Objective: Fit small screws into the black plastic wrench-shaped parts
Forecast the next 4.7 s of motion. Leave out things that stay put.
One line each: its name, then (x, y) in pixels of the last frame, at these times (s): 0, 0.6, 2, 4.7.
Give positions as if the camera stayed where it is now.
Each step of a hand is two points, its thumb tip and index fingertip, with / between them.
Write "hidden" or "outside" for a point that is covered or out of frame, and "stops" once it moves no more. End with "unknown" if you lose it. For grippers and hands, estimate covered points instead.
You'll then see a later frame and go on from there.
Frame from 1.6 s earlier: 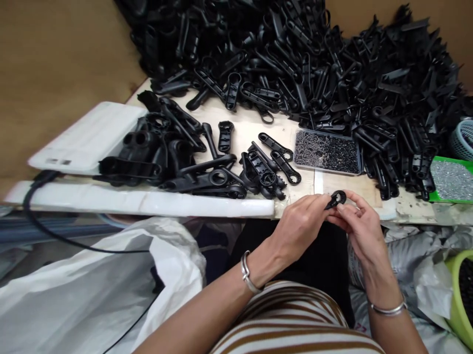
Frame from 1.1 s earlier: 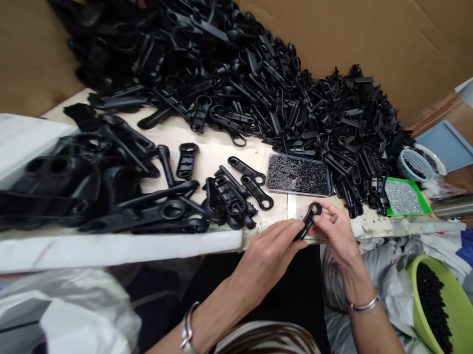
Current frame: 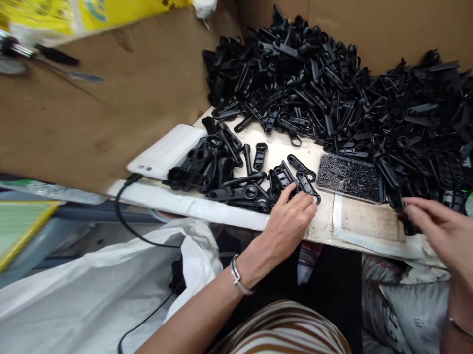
black plastic wrench-shaped part: (307, 186) (319, 197) (334, 215) (334, 216)
left hand: (307, 210)/(311, 214) (304, 208)/(306, 204) (323, 216)/(321, 223) (338, 183)/(345, 177)
right hand: (406, 209)/(400, 200) (332, 214)/(325, 213) (361, 195)/(354, 199) (359, 197)/(357, 194)

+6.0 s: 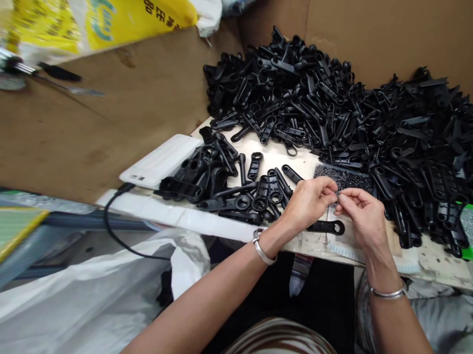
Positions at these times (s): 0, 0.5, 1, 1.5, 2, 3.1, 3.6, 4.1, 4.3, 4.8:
black plastic wrench-shaped part: (325, 227) (325, 227) (325, 227) (325, 227) (325, 227) (332, 231) (334, 235) (333, 235) (334, 235) (341, 236)
small metal screw: (337, 195) (338, 191) (343, 206) (349, 219) (346, 221) (353, 231) (343, 236) (344, 237) (348, 236) hidden
left hand: (334, 198)/(338, 194) (334, 193)/(335, 188) (339, 201)/(337, 192) (349, 219)/(346, 208) (348, 224)/(343, 210) (329, 231)/(336, 221) (317, 239)/(324, 238) (317, 239)/(325, 239) (317, 240)/(325, 238) (330, 230)/(336, 232)
right hand: (338, 196)/(340, 194) (339, 192)/(341, 190) (349, 207)/(350, 203) (351, 223)/(355, 220) (347, 225)/(350, 222) (355, 233)/(353, 235) (350, 241)/(346, 245) (351, 241)/(348, 244) (353, 240)/(349, 244) (356, 245)/(354, 247)

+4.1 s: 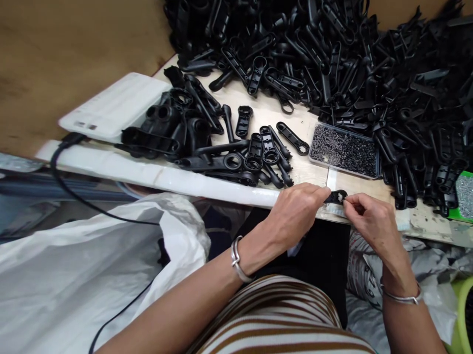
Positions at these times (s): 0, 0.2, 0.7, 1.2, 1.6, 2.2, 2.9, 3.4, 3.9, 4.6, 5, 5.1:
left hand: (316, 202)/(324, 201) (316, 202)/(323, 201) (330, 192)/(335, 195) (327, 195)/(333, 200) (332, 192)/(337, 198) (324, 204)/(334, 193) (326, 204)/(330, 200) (328, 202)/(331, 200) (325, 203)/(332, 199) (326, 201)/(329, 209) stops
right hand: (350, 203)/(346, 207) (352, 202)/(348, 206) (354, 207)/(351, 209) (351, 208)/(347, 210) (348, 206)/(345, 208) (349, 205)/(346, 208) (342, 202)/(339, 209) stops

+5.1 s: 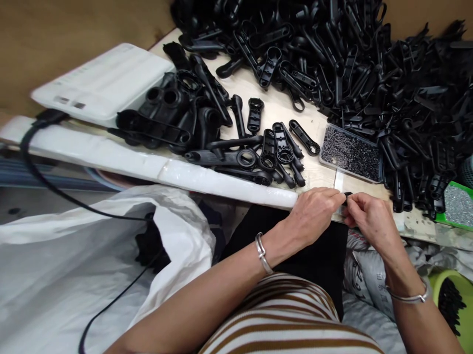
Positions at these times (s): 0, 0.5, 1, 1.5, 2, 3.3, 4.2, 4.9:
black plastic wrench-shaped part: (347, 197) (344, 198) (340, 199) (353, 201) (345, 206) (356, 200) hidden hidden
left hand: (336, 202)/(337, 209) (334, 205)/(341, 205) (332, 204)/(343, 196) (344, 210)/(352, 203) (345, 210)/(353, 203) (351, 210)/(357, 209) (295, 170)/(300, 167) (299, 175)/(301, 175)
right hand: (348, 202)/(346, 213) (346, 200)/(350, 213) (344, 205)/(342, 211) (357, 207)/(357, 192) (358, 208)/(353, 196) (362, 202)/(359, 190) (446, 140)/(437, 137) (310, 152)/(308, 141)

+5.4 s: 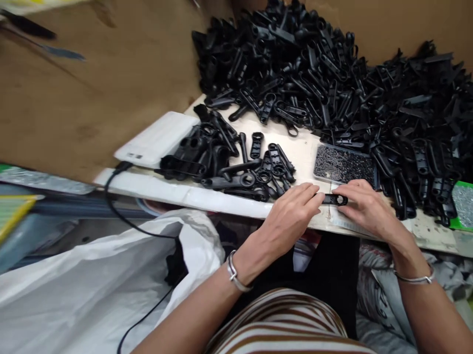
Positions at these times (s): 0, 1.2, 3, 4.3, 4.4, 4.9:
left hand: (315, 208)/(320, 201) (331, 163)/(331, 172) (345, 191)/(348, 195) (354, 217)/(351, 209) (354, 217)/(351, 210) (348, 217)/(350, 217)
right hand: (340, 204)/(328, 193) (352, 176)/(350, 176) unknown

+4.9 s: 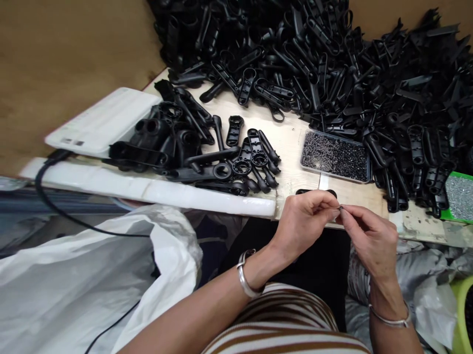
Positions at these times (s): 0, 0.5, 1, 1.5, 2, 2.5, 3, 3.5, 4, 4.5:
black plastic wrench-shaped part: (316, 193) (322, 196) (325, 205) (326, 205) (327, 204) (326, 203) (329, 203) (328, 201) (326, 200) (337, 203)
left hand: (337, 212)/(339, 212) (314, 200)/(314, 204) (317, 214)/(316, 221) (320, 219)/(316, 222) (320, 219)/(317, 223) (319, 216)/(322, 216) (321, 218)/(324, 214) (318, 212)/(323, 215) (315, 209)/(322, 208) (324, 218)/(334, 218)
right hand: (345, 213)/(339, 211) (349, 212)/(344, 215) (340, 211)/(336, 215) (335, 211)/(334, 220) (332, 213)/(332, 223) (333, 213)/(329, 217) (335, 208)/(332, 215) (337, 210)/(332, 218) (342, 209)/(349, 196) (335, 205)/(340, 198)

